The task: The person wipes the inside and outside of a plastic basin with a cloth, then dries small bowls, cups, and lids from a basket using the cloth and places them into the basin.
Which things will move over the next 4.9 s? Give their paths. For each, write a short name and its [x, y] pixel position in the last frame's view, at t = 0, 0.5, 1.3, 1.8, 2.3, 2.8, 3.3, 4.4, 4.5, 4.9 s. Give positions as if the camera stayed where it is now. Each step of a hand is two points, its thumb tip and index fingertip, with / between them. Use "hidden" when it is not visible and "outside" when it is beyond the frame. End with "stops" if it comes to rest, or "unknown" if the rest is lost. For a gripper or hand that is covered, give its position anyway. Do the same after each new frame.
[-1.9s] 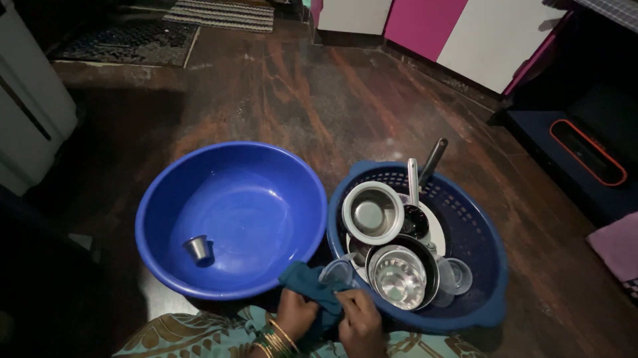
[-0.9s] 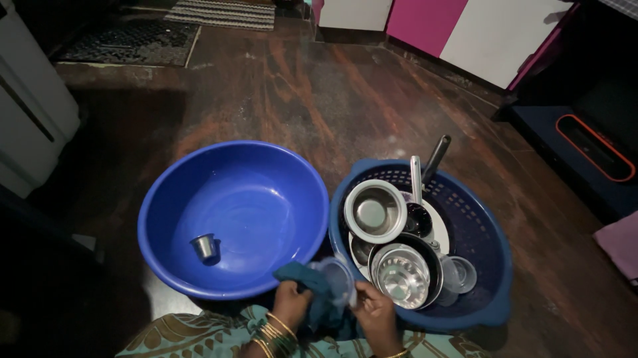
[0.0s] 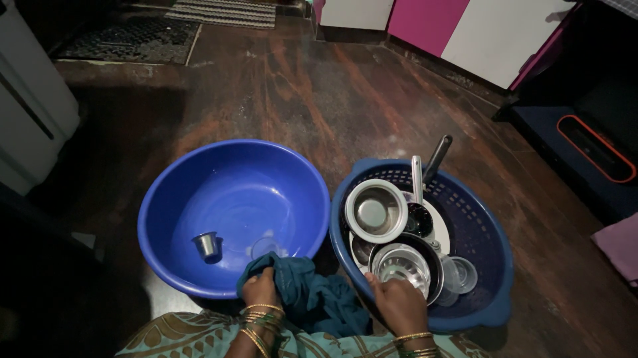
teal cloth: [311, 293] [313, 277] [303, 305] [305, 291] [347, 298] [316, 289] [313, 293] [301, 293] [309, 290] [336, 305]
small fluted steel bowl: [402, 271] [400, 254] [319, 268] [267, 240] [328, 279] [335, 279] [331, 275] [320, 284] [328, 289] [332, 266]
left hand: [270, 264]/[273, 273] [285, 252]/[303, 244] [279, 257]/[308, 249] [221, 243]/[248, 225] [303, 278]/[319, 273] [308, 271]/[327, 279] [301, 272]/[319, 280] [292, 261]/[314, 269] [297, 261]/[317, 269] [294, 263]/[312, 261]
right hand: [368, 274]/[383, 303] [387, 275]/[387, 272] [334, 308]/[343, 297] [354, 308]/[350, 280] [367, 309]/[377, 284] [329, 305]/[331, 288] [323, 322]/[319, 309] [320, 316]/[328, 307] [338, 301]/[339, 296] [384, 283]/[381, 273]

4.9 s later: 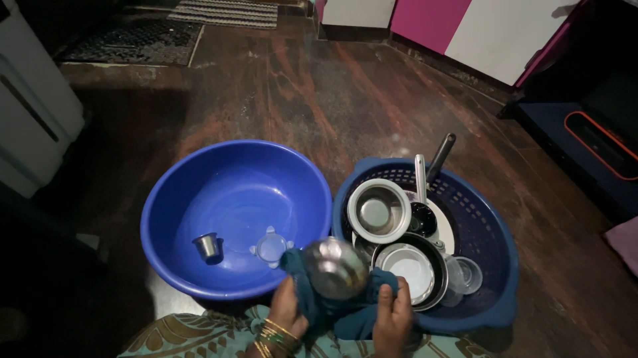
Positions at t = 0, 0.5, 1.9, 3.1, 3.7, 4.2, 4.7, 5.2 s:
teal cloth: [339, 308] [349, 299] [347, 318] [345, 318] [315, 310] [333, 306] [327, 287] [323, 290]
small fluted steel bowl: [335, 268] [331, 254] [349, 288] [349, 273] [327, 280] [302, 264] [351, 291] [338, 285]
left hand: [297, 266]/[315, 263] [321, 281]/[319, 266] [334, 330]/[341, 312] [321, 300]/[324, 275] [307, 261]/[324, 265] [279, 263]/[277, 263] [338, 289]/[335, 285] [318, 292]/[321, 269]
right hand: [388, 285]/[384, 276] [403, 288]/[401, 276] [381, 284]/[373, 262] [390, 285]/[384, 273] [346, 316]/[338, 303] [381, 298]/[382, 286] [338, 309]/[336, 295] [346, 306]/[344, 291]

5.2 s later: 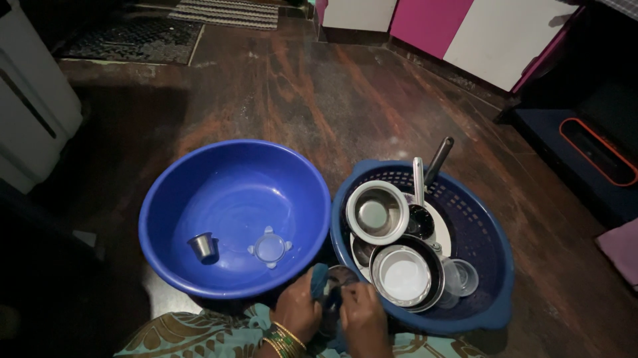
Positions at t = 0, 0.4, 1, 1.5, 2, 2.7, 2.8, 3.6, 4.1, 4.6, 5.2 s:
teal cloth: [322, 288] [308, 315] [300, 293] [300, 293] [310, 279] [328, 289] [329, 291] [326, 298] [318, 311] [327, 305] [306, 293]
small fluted steel bowl: [337, 283] [319, 276] [282, 247] [268, 250] [260, 258] stops
small white plastic bowl: [404, 274] [404, 274] [404, 274] [404, 274] [404, 274] [404, 267] [406, 266] [422, 256] [330, 268] [295, 263] [245, 259]
left hand: [316, 291]/[320, 268] [296, 273]/[292, 275] [277, 256]/[247, 260] [275, 263]/[255, 262] [254, 250]/[277, 241] [288, 262]/[305, 257] [297, 268]/[309, 259] [308, 271]/[316, 269] [296, 254]/[322, 255] [260, 244]/[288, 239] [201, 247]/[232, 228]
right hand: [345, 305]/[342, 290] [323, 321]/[322, 303] [329, 317]/[331, 301] [330, 316]/[332, 300] [381, 287]/[380, 280] [376, 276]/[377, 277] [380, 274]/[381, 273] [449, 271]/[452, 265] [336, 303]/[339, 296] [350, 295]/[355, 271] [341, 307]/[340, 300]

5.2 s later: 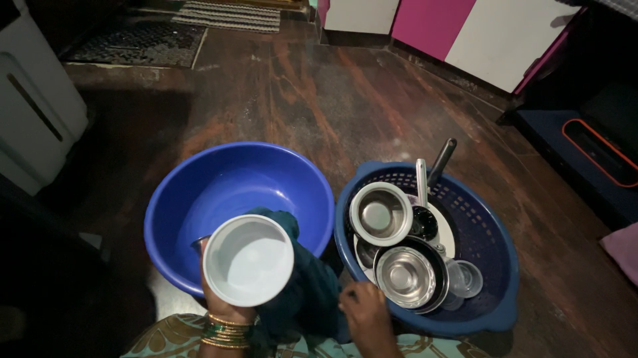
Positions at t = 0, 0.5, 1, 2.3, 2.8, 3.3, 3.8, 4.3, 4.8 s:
teal cloth: [309, 293] [352, 295] [348, 285] [351, 295] [339, 300] [343, 298] [342, 297] [314, 300] [312, 299]
small white plastic bowl: [248, 260] [306, 278] [320, 302] [323, 294] [319, 286] [326, 283] [326, 281] [283, 262] [279, 262]
left hand: [204, 248]/[235, 230] [287, 253]/[305, 252] [317, 272]/[330, 283] [311, 268]/[328, 272] [302, 262]/[324, 256] [307, 263]/[328, 262] [316, 270]/[331, 275] [249, 260]/[280, 248] [248, 265]/[276, 255]
right hand: [344, 308]/[343, 301] [399, 290]/[392, 288] [311, 339]/[327, 300] [308, 332]/[335, 289] [318, 337]/[314, 316] [313, 329]/[322, 318] [318, 328]/[323, 319] [342, 306]/[332, 288] [344, 310]/[333, 288]

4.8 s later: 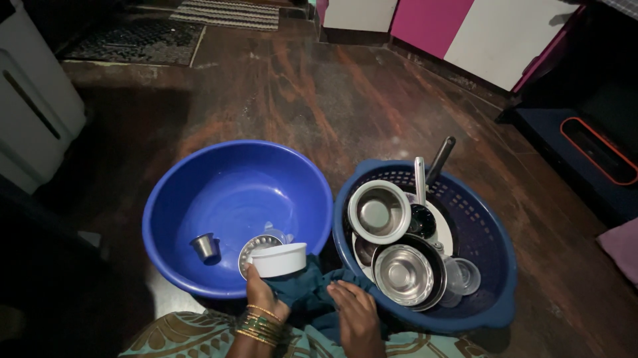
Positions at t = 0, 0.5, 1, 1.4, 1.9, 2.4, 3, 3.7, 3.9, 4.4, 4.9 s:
teal cloth: [311, 296] [310, 293] [317, 289] [324, 296] [327, 290] [326, 289] [316, 320] [314, 304] [335, 292] [309, 316] [317, 291]
small white plastic bowl: [278, 260] [277, 256] [235, 233] stops
larger steel bowl with patterned rim: [404, 274] [404, 274] [404, 274] [404, 274] [405, 267] [398, 267] [323, 268] [274, 245] [280, 254] [299, 254] [252, 239]
left hand: [247, 263]/[275, 253] [250, 266]/[273, 259] [288, 259]/[301, 258] [285, 250]/[306, 254] [280, 245]/[313, 250] [277, 247]/[309, 248] [297, 257]/[312, 253] [246, 240]/[260, 230] [263, 242]/[268, 236] [264, 242]/[278, 237] [224, 239]/[234, 231]
right hand: [342, 307]/[331, 285] [341, 307]/[332, 285] [343, 302]/[344, 280] [408, 263]/[411, 256] [376, 283]/[384, 273] [396, 269]/[397, 264] [328, 311]/[327, 291] [351, 310]/[357, 296] [390, 270]/[389, 285] [318, 305]/[317, 292] [373, 274]/[370, 267]

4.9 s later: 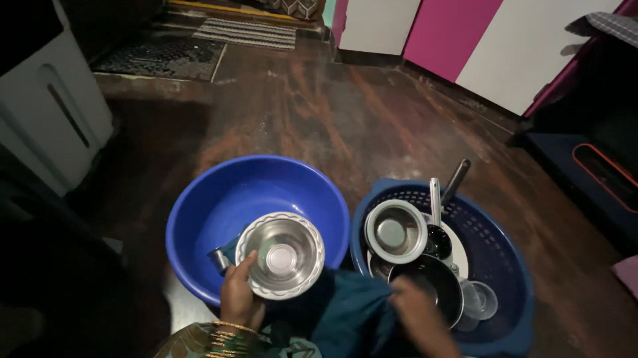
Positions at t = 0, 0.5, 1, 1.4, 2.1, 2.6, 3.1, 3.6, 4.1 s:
teal cloth: [339, 310] [350, 284] [346, 277] [348, 279] [354, 317] [341, 287] [355, 313] [344, 316] [335, 291]
larger steel bowl with patterned rim: [280, 256] [341, 276] [338, 277] [339, 278] [346, 279] [351, 261] [357, 275] [344, 273] [333, 258]
left hand: [251, 254]/[260, 247] [308, 263]/[331, 266] [321, 274]/[327, 271] [317, 268]/[330, 268] [309, 260]/[323, 265] [323, 274]/[334, 276] [331, 285]/[342, 283] [311, 274]/[326, 270] [297, 270]/[315, 267]
right hand: [394, 296]/[391, 288] [331, 313]/[329, 297] [333, 337]/[335, 275] [332, 340]/[331, 285] [376, 269]/[378, 263] [319, 321]/[332, 294] [378, 263]/[378, 251] [368, 267]/[370, 254] [331, 305]/[336, 283]

